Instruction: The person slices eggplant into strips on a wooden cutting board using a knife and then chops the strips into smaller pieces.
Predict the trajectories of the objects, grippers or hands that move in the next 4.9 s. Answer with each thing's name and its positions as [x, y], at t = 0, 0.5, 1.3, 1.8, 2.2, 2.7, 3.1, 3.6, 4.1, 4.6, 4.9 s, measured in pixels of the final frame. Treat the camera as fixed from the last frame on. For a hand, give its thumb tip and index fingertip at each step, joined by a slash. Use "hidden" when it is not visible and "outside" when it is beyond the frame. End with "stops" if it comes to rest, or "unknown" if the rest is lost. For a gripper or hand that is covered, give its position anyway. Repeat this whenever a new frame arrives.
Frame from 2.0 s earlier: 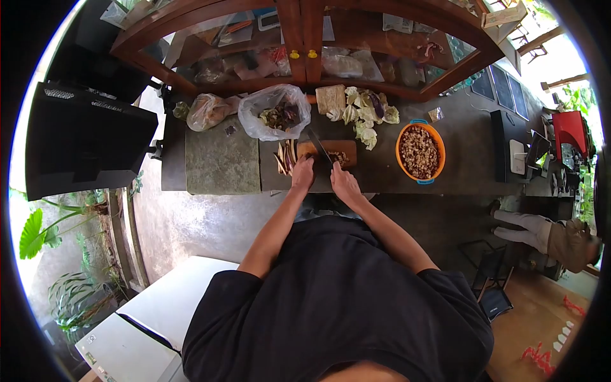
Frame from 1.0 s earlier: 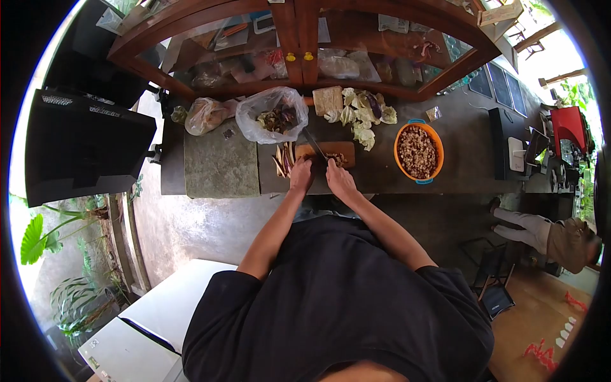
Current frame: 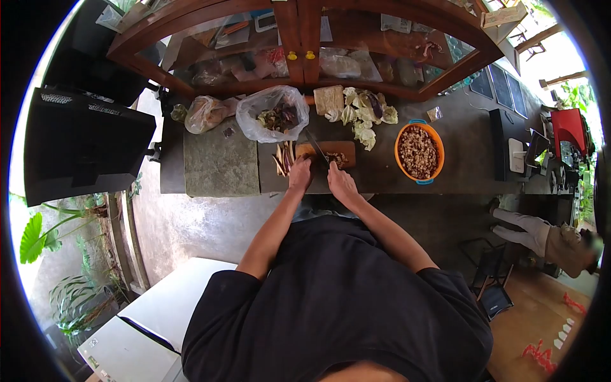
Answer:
large dark kitchen knife: [318, 149] [323, 152] [316, 151] [322, 154] [321, 157] [317, 155] [317, 154] [333, 155] [340, 156] [337, 152] [335, 148]
small bunch of eggplant strips: [312, 159] [312, 159] [310, 158] [311, 159] [310, 159] [309, 159] [309, 158] [320, 157] [323, 158] [325, 160] hidden
left hand: [308, 166]/[311, 159] [306, 165]/[309, 159] [307, 163]/[308, 160] [306, 164]/[309, 159] [312, 166]/[313, 159] [305, 163]/[307, 161] [305, 163]/[307, 160] [314, 164]/[317, 158] [328, 165]/[326, 159] [328, 165]/[326, 159] [317, 161]/[310, 158]
right hand: [329, 171]/[334, 170] [335, 173]/[340, 171] [329, 174]/[333, 171] [334, 175]/[338, 173] [334, 177]/[339, 175] [330, 177]/[335, 175] [330, 176]/[335, 174] [344, 176]/[349, 176] [352, 176]/[358, 176] [353, 171]/[358, 169] [345, 168]/[351, 167]

